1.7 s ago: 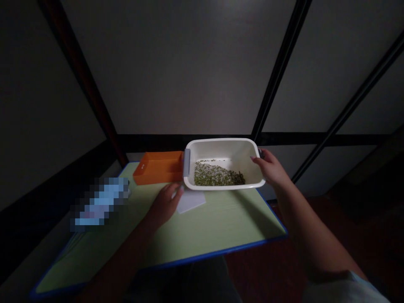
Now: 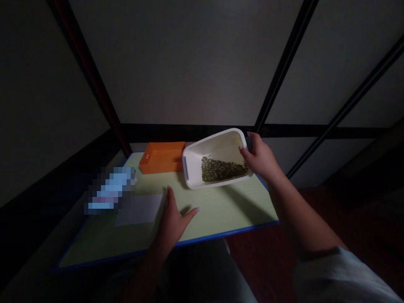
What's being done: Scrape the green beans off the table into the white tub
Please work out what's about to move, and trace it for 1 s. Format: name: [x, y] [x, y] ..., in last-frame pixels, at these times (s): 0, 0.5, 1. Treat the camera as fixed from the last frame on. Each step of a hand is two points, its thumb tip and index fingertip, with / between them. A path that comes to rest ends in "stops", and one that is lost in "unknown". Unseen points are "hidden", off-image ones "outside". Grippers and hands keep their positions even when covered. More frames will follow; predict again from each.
white plastic tub with grey handles: [217, 158] [212, 161] [206, 165]
pile of green beans: [221, 169] [216, 173] [210, 177]
right hand: [240, 148]/[246, 134] [231, 151]/[238, 133] [224, 155]/[233, 135]

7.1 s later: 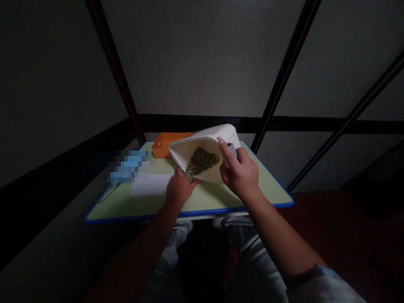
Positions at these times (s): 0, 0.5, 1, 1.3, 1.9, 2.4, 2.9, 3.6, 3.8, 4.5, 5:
white plastic tub with grey handles: [204, 153] [205, 152] [206, 150] [208, 150] [213, 147] [215, 147] [218, 145] [220, 143] [220, 143] [220, 142] [220, 140]
right hand: [226, 162]/[220, 138] [232, 160]/[225, 137] [233, 161]/[225, 140] [234, 160]/[227, 139] [238, 159]/[231, 138] [239, 157]/[235, 137] [241, 157]/[236, 137] [242, 157]/[238, 145] [242, 159]/[235, 148] [241, 161]/[232, 153] [240, 159]/[229, 153]

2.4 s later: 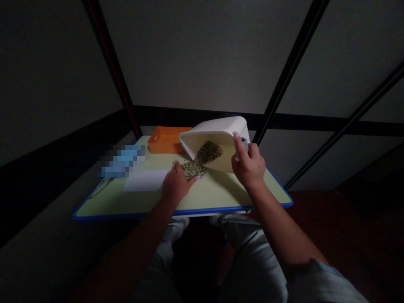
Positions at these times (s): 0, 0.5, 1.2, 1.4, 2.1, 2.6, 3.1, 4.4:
white plastic tub with grey handles: [214, 143] [217, 142] [220, 139] [220, 139] [220, 138] [220, 136] [223, 133] [246, 126]
right hand: [239, 155]/[236, 133] [241, 155]/[237, 134] [242, 155]/[239, 142] [242, 157]/[236, 145] [241, 159]/[232, 150] [240, 157]/[230, 150] [241, 156]/[231, 148] [270, 140]/[278, 121]

